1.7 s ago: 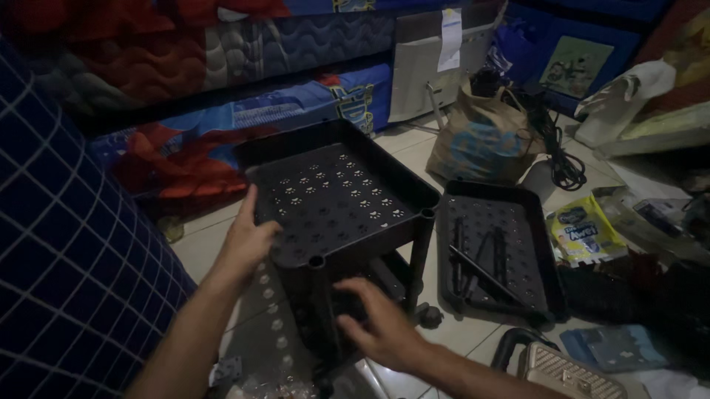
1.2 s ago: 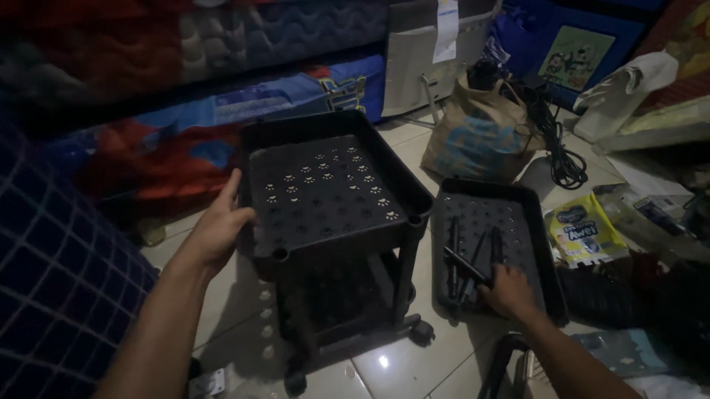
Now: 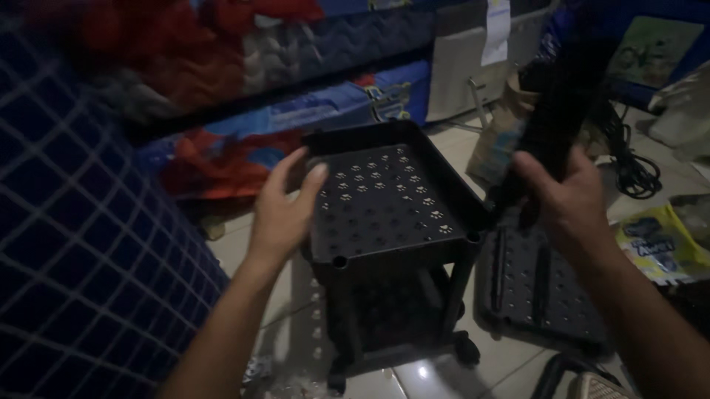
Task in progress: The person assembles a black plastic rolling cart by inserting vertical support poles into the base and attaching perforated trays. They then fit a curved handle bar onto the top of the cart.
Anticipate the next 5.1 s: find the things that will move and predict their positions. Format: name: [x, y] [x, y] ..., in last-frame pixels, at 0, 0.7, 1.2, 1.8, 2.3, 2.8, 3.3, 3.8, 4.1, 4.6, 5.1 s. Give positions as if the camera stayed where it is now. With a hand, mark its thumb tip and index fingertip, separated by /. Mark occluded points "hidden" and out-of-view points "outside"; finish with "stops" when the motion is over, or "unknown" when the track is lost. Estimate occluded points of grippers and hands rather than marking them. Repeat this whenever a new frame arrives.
black support pole: [544, 133] [294, 158] [290, 161] [286, 160] [293, 163] [287, 163] [288, 172] [283, 160] [287, 167] [289, 177] [279, 181]
black support pole: [566, 127] [325, 156] [340, 158] [342, 157] [343, 164] [479, 106] [487, 116] [483, 134] [484, 151] [485, 168] [486, 156]
left hand: [323, 167]/[305, 144] [260, 73]/[313, 90] [292, 85]/[294, 91] [290, 84]/[289, 89] [291, 90]/[293, 96] [298, 112]/[296, 110] [303, 137]/[307, 145] [303, 128]/[306, 136] [304, 125]/[306, 136] [308, 128]/[309, 134] [302, 135]/[305, 144]
right hand: [519, 161]/[525, 156] [316, 218]/[315, 210] [323, 213]/[314, 196] [327, 212]/[320, 206] [323, 217]/[316, 208] [482, 107]/[461, 129] [463, 128]/[472, 125] [453, 157]/[467, 154] [453, 161]/[465, 161] [451, 174]/[459, 174] [463, 70]/[477, 109]

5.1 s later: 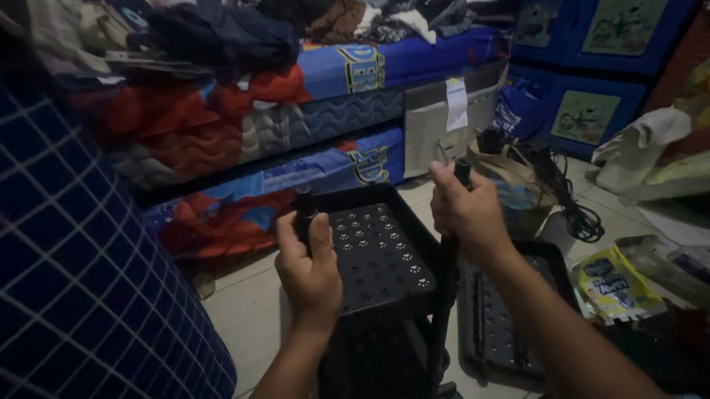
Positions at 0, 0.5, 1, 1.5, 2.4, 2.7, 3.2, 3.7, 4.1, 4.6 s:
black plastic rolling cart: [379, 299] [379, 299] [379, 299] [383, 284] [358, 261] [351, 271] [362, 271] [368, 271] [356, 274] [368, 263]
black support pole: [312, 255] [311, 251] [317, 251] [307, 241] [258, 203] [262, 165] [335, 138] [357, 128] [371, 134] [401, 128]
black support pole: [454, 227] [453, 221] [463, 232] [453, 214] [324, 226] [249, 213] [273, 165] [284, 149] [296, 145] [332, 133]
black support pole: [519, 338] [519, 338] [519, 338] [519, 338] [519, 338] [519, 338] [519, 338] [519, 338] [519, 338] [524, 296]
left hand: [322, 218]/[322, 221] [319, 213]/[317, 213] [339, 263]/[341, 271] [337, 247]/[334, 257] [340, 274]/[308, 240] [268, 264]/[247, 240] [280, 269]/[264, 249] [346, 307]/[313, 263] [320, 275]/[307, 255] [410, 324]/[385, 311]
right hand: [432, 168]/[445, 193] [435, 168]/[443, 188] [522, 295]/[524, 299] [460, 244]/[435, 259] [399, 252]/[409, 234] [407, 286]/[410, 251] [380, 369]/[376, 314] [443, 305]/[440, 282] [415, 329]/[400, 302] [498, 280]/[499, 270]

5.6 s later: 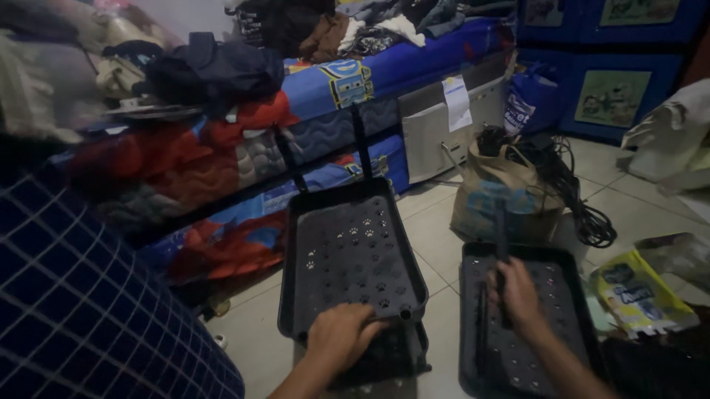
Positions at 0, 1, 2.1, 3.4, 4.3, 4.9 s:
black plastic rolling cart: [349, 272] [341, 289] [350, 288] stops
black support pole: [503, 260] [397, 279] [386, 273] [405, 279] stops
black support pole: [481, 330] [481, 330] [481, 330] [431, 144] [289, 273] [287, 294]
left hand: [384, 326]/[372, 318] [406, 330]/[408, 309] [412, 251]/[410, 257] [318, 352]/[315, 328] [285, 283]/[279, 263] [257, 266]/[287, 289]
right hand: [504, 267]/[494, 264] [397, 306]/[400, 259] [441, 295]/[440, 270] [421, 189]/[411, 149] [280, 337]/[286, 302] [300, 342]/[297, 324]

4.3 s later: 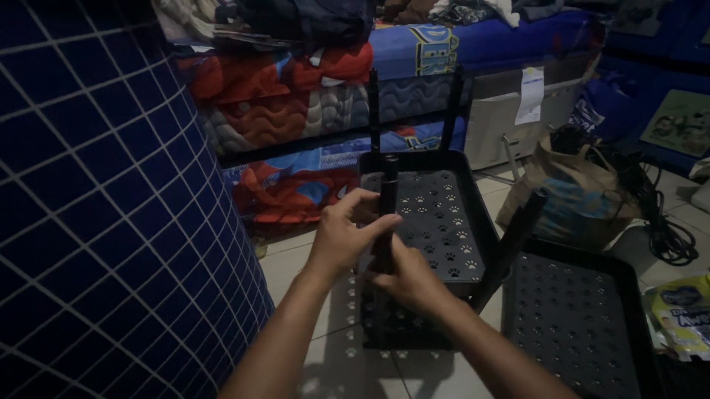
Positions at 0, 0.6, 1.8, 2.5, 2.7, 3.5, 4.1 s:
black perforated tray: [571, 321] [571, 321] [571, 321] [585, 315] [588, 280] [587, 46] [476, 129]
black support pole: [386, 216] [376, 235] [394, 226] [398, 227] [393, 222] [388, 235] [380, 246]
left hand: [398, 221]/[388, 202] [379, 197]/[388, 230] [371, 205]/[388, 230] [369, 203]/[387, 222] [374, 204]/[391, 224] [369, 191]/[397, 216] [359, 198]/[376, 190]
right hand: [367, 276]/[373, 245] [381, 286]/[377, 269] [568, 242]/[568, 231] [562, 365]/[555, 356] [601, 330]/[596, 311] [542, 180]/[534, 162] [452, 199]/[444, 180]

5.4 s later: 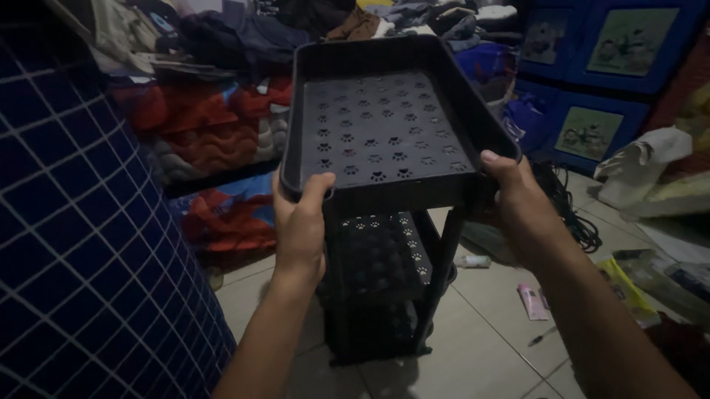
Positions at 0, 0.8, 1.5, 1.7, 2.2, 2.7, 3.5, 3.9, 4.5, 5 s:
black plastic rolling cart: [383, 272] [383, 272] [383, 272] [383, 272] [383, 272] [373, 254] [374, 263] [377, 263] [371, 258] [378, 256]
black perforated tray: [388, 127] [377, 140] [390, 144] [390, 144] [390, 144] [364, 135] [360, 132] [362, 133] [358, 119] [383, 117]
black support pole: hidden hidden hidden hidden hidden [450, 154] [476, 189] [478, 192] [396, 218] [332, 202]
black support pole: hidden hidden hidden hidden hidden hidden [442, 166] [452, 173] [459, 179] [452, 197]
black support pole: [447, 249] [447, 249] [447, 249] [447, 249] [447, 249] [376, 254] [256, 230] [262, 235] [269, 187] [328, 166]
black support pole: [335, 255] [335, 255] [335, 255] [335, 255] [335, 255] [280, 217] [286, 213] [291, 213] [330, 178] [390, 165]
left hand: [326, 175]/[314, 154] [327, 174]/[300, 158] [326, 91]/[297, 76] [370, 119]/[341, 89] [340, 208]/[263, 169] [300, 203]/[255, 192] [282, 244]/[256, 238] [426, 288]/[383, 258] [380, 272]/[358, 243] [341, 276]/[306, 232]
right hand: [489, 157]/[492, 156] [484, 161]/[456, 186] [472, 114]/[454, 103] [438, 151]/[414, 120] [540, 180]/[510, 161] [372, 291]/[373, 260] [422, 282]/[412, 251] [469, 241]/[474, 222] [426, 270]/[428, 234] [392, 278]/[397, 262]

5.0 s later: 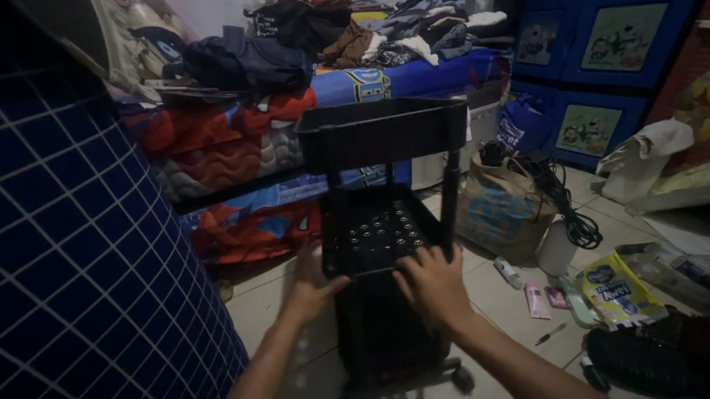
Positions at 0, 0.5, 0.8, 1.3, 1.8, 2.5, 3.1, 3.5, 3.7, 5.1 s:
black plastic rolling cart: [383, 260] [376, 266] [378, 270] [375, 266] [375, 270] [375, 270] [375, 270] [382, 275] [387, 264] [388, 279]
black perforated tray: [380, 131] [369, 129] [372, 134] [367, 134] [372, 139] [364, 145] [369, 144] [378, 143] [376, 139] [373, 169]
black support pole: [337, 211] [315, 202] [317, 210] [317, 217] [321, 221] [317, 221] [317, 221] [328, 222] [368, 223] [491, 225]
black support pole: [449, 202] [427, 206] [432, 213] [430, 220] [427, 223] [427, 223] [427, 223] [438, 221] [458, 196] hidden
black support pole: [332, 177] [404, 172] [400, 178] [396, 176] [401, 181] hidden hidden [403, 188] hidden [276, 280]
black support pole: [389, 174] [344, 175] [341, 180] [339, 179] [345, 183] hidden hidden [345, 190] [314, 184] hidden
left hand: [348, 280]/[314, 240] [325, 166]/[290, 147] [320, 177]/[295, 158] [327, 179]/[280, 141] [326, 180]/[298, 156] [310, 150]/[310, 136] [327, 195]/[285, 167] [349, 258]/[333, 258] [388, 263]/[367, 273] [377, 310]/[357, 318]
right hand: [396, 280]/[400, 264] [425, 187]/[445, 160] [433, 179]/[466, 149] [438, 178]/[461, 95] [433, 187]/[448, 126] [429, 140]/[427, 140] [412, 206]/[454, 156] [422, 269]/[431, 246] [445, 243]/[457, 221] [488, 262]/[476, 241]

